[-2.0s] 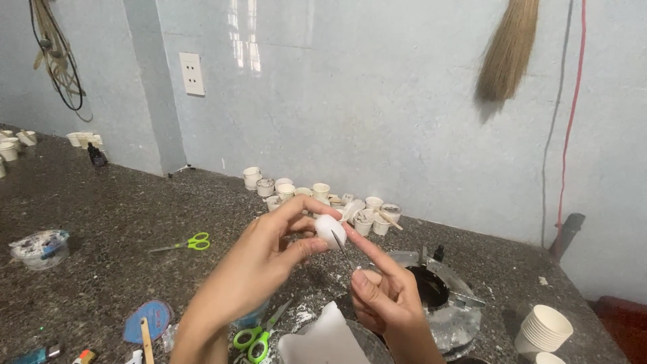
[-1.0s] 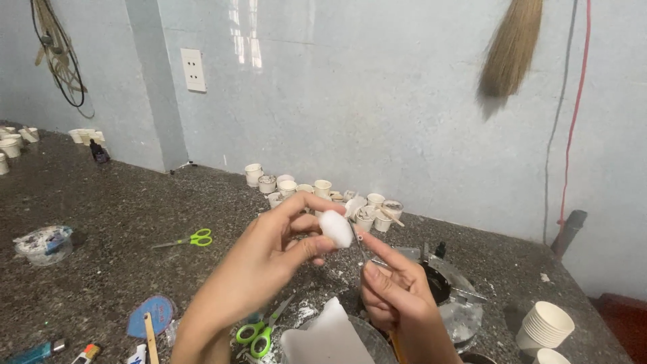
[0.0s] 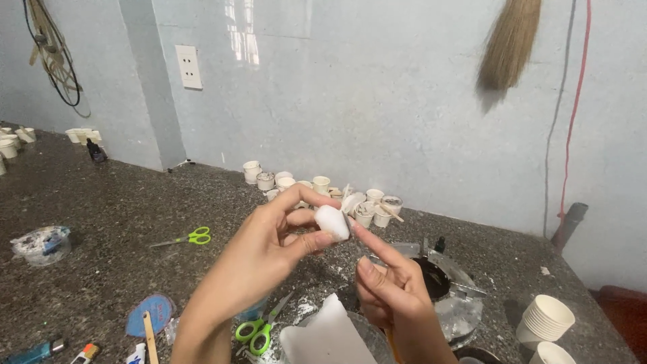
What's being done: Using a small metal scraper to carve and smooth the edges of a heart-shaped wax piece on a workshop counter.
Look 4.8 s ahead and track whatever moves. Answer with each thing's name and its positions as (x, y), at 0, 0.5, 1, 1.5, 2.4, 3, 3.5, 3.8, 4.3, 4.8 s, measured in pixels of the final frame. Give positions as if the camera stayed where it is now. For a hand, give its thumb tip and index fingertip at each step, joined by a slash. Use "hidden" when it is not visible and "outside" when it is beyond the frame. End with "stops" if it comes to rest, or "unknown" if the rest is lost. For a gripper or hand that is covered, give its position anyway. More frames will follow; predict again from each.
white heart-shaped wax candle: (333, 222) (331, 222) (327, 215) (335, 218) (354, 207) (358, 213) (360, 212) (354, 212) (351, 209) (355, 214)
metal scraper blade with yellow handle: (362, 252) (359, 252) (359, 245) (359, 248) (378, 248) (389, 246) (387, 242) (375, 248) (393, 242) (380, 249)
left hand: (335, 234)/(341, 213) (335, 235)/(339, 213) (331, 229)/(328, 210) (329, 222)/(340, 197) (363, 229)/(359, 184) (361, 238)/(367, 192) (367, 238)/(364, 203) (361, 241)/(361, 203) (354, 236)/(341, 188) (350, 227)/(357, 196)
right hand: (359, 266)/(353, 221) (359, 267)/(353, 221) (366, 250)/(343, 220) (362, 257)/(345, 219) (384, 251)/(366, 212) (388, 255)/(378, 202) (388, 260)/(380, 207) (378, 265)/(377, 209) (394, 255)/(388, 200) (386, 265)/(376, 206)

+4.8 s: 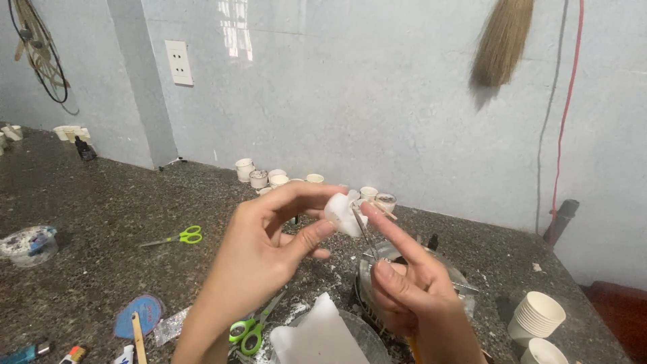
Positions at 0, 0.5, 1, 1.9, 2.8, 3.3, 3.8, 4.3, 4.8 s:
white heart-shaped wax candle: (344, 213) (344, 215) (344, 215) (341, 219) (311, 223) (313, 225) (311, 227) (293, 193) (309, 200)
metal scraper blade with yellow handle: (371, 248) (368, 254) (364, 256) (361, 257) (328, 250) (332, 249) (336, 247) (317, 252) (359, 235)
left hand: (339, 226)/(347, 194) (340, 226)/(346, 198) (339, 228)/(344, 201) (334, 230)/(340, 207) (305, 232)/(314, 211) (309, 233)/(316, 213) (308, 233)/(314, 217) (285, 202)/(287, 185) (300, 212)/(303, 190)
right hand: (376, 265)/(367, 204) (370, 270)/(363, 210) (368, 273)/(363, 210) (366, 273)/(361, 216) (328, 264)/(328, 221) (332, 262)/(328, 223) (335, 261)/(333, 227) (323, 260)/(309, 235) (354, 254)/(360, 210)

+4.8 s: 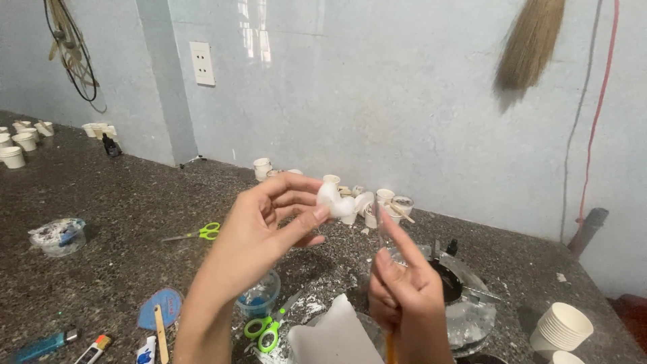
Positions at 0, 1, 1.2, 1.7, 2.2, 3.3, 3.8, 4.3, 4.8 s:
white heart-shaped wax candle: (335, 201) (354, 228) stops
metal scraper blade with yellow handle: (382, 239) (376, 268) (374, 270) (373, 272) (371, 269) (375, 265) (376, 267) stops
left hand: (326, 214)/(329, 192) (345, 228)/(360, 216) (344, 230)/(356, 217) (346, 234)/(354, 220) (347, 234)/(357, 221) (345, 231)/(352, 219) (341, 231)/(347, 215) (344, 236)/(353, 221) (347, 231)/(350, 218)
right hand: (378, 257)/(382, 213) (382, 281)/(374, 229) (382, 283)/(373, 229) (380, 288)/(373, 237) (380, 289)/(373, 240) (382, 289)/(375, 231) (381, 287)/(371, 232) (389, 295)/(375, 242) (388, 291)/(375, 240)

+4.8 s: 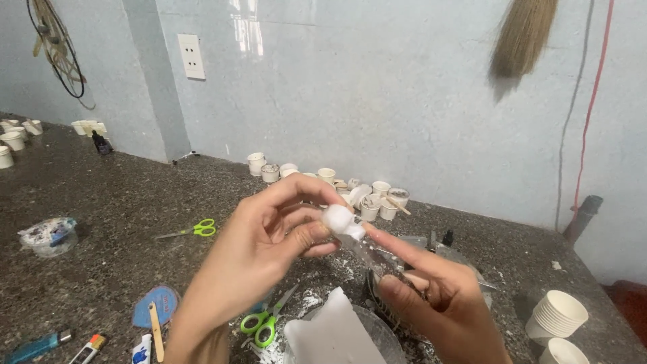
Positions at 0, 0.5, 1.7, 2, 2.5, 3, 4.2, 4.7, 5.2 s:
white heart-shaped wax candle: (343, 221) (345, 213) (363, 207) (360, 199) (362, 204) (369, 215) (349, 181) (359, 186) (356, 180)
metal scraper blade with yellow handle: (372, 263) (370, 255) (391, 242) (400, 227) (384, 234) (396, 237) (374, 230) (391, 225) (380, 234)
left hand: (337, 223)/(340, 210) (340, 219)/(345, 205) (357, 214)/(358, 191) (350, 208)/(352, 185) (350, 209)/(362, 199) (356, 213)/(366, 207) (345, 197)/(330, 182) (355, 204)/(348, 166) (355, 199)/(342, 167)
right hand: (381, 283)/(368, 232) (385, 276)/(373, 226) (398, 265)/(391, 207) (400, 248)/(391, 194) (387, 254)/(379, 197) (397, 262)/(386, 206) (381, 251)/(359, 223) (395, 248)/(385, 207) (389, 257)/(379, 204)

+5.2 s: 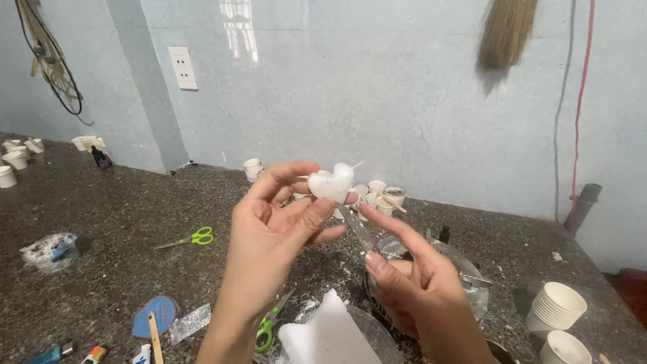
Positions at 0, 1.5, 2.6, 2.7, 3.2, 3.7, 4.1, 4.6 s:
white heart-shaped wax candle: (332, 183) (359, 201) (356, 199) (355, 198) (359, 197) (360, 203) stops
left hand: (330, 202)/(319, 170) (355, 223)/(357, 189) (352, 224)/(354, 189) (351, 223)/(352, 190) (349, 221)/(351, 189) (337, 224)/(354, 196) stops
right hand: (368, 258)/(361, 205) (374, 263)/(387, 191) (379, 258)/(387, 194) (381, 254)/(387, 192) (369, 267)/(386, 191) (372, 270)/(388, 197) (373, 266)/(389, 193) (372, 266)/(392, 188)

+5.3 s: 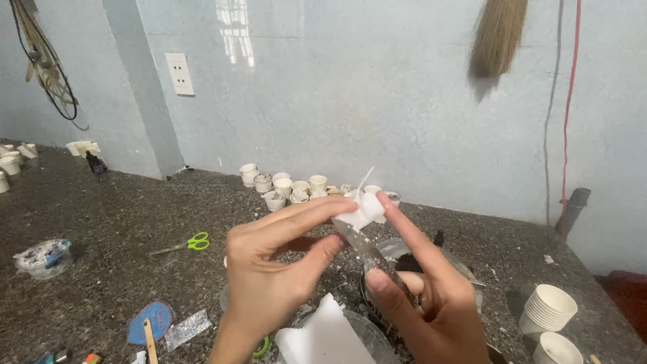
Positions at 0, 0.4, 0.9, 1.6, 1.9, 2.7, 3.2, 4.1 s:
metal scraper blade with yellow handle: (366, 252) (358, 256) (362, 256) (376, 247) (403, 228) (368, 246) (367, 252) (363, 257)
left hand: (340, 234)/(350, 208) (332, 230)/(347, 207) (333, 233)/(347, 209) (354, 237)/(352, 207) (357, 236)/(349, 195) (344, 227)/(348, 196) (346, 228)/(351, 197) (342, 243)/(335, 219)
right hand: (372, 272)/(387, 197) (365, 276)/(387, 195) (368, 275)/(386, 198) (382, 271)/(389, 200) (405, 254)/(423, 185) (377, 271)/(384, 203) (377, 278)/(387, 204) (372, 282)/(379, 206)

